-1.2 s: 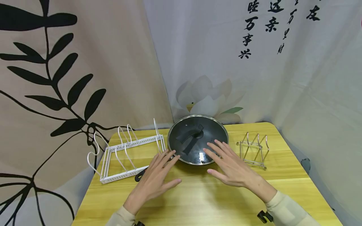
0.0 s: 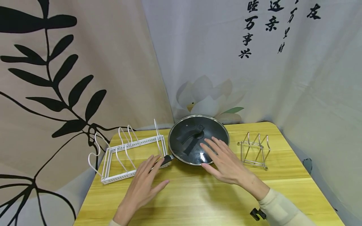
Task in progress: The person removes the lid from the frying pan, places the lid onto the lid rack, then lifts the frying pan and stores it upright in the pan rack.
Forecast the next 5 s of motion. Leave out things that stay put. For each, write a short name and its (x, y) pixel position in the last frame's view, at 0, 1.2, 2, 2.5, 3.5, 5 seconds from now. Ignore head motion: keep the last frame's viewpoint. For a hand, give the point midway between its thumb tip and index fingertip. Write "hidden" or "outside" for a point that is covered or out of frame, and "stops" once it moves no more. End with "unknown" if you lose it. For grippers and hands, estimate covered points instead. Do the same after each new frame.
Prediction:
left hand: (163, 169) (152, 167) (157, 163) stops
right hand: (198, 154) (194, 145) (192, 139) (191, 138) (187, 134) (182, 136)

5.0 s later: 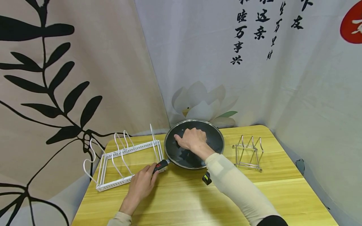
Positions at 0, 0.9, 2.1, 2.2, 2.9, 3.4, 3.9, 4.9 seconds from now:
right hand: (178, 140) (179, 138) (183, 141) (184, 142) (187, 142) (188, 142) stops

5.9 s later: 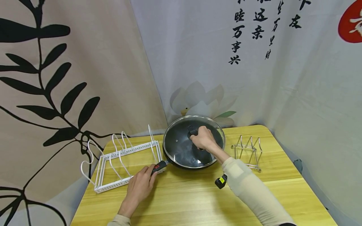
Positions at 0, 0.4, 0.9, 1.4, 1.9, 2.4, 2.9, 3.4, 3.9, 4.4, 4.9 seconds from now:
right hand: (190, 139) (193, 139) (194, 139) (195, 136) (196, 135) (198, 136) (200, 136) stops

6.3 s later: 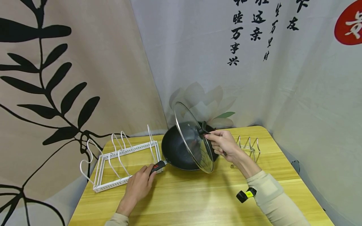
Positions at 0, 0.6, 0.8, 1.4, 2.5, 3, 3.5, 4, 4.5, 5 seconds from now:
glass lid with black handle: (194, 137) (195, 137) (196, 137) (197, 136) (204, 135) (208, 133) (213, 131) (219, 129) (225, 128) (231, 126)
right hand: (206, 138) (207, 139) (202, 137) (205, 138) (212, 138) (216, 138) (221, 136) (227, 135) (234, 135) (242, 137)

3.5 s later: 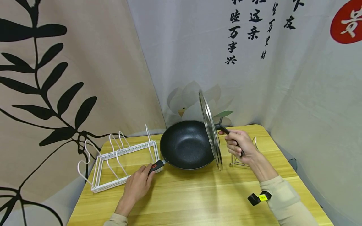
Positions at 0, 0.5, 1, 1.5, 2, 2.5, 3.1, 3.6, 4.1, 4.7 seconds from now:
glass lid with black handle: (211, 130) (217, 128) (223, 127) (229, 125) (236, 124) (245, 121) (254, 120) (264, 119) (269, 120) (270, 121)
right hand: (219, 135) (225, 134) (232, 134) (240, 136) (247, 136) (251, 132) (260, 130) (270, 131) (275, 132) (277, 133)

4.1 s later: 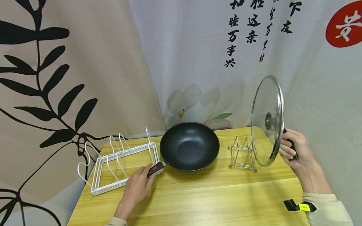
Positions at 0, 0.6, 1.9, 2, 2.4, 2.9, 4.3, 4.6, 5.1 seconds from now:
left hand: (151, 169) (153, 167) (179, 161) (181, 160) (191, 157) (201, 154) (234, 149) (234, 147) (235, 146)
right hand: (274, 133) (275, 134) (277, 136) (276, 136) (275, 135) (275, 136) (278, 140) (276, 139) (275, 139)

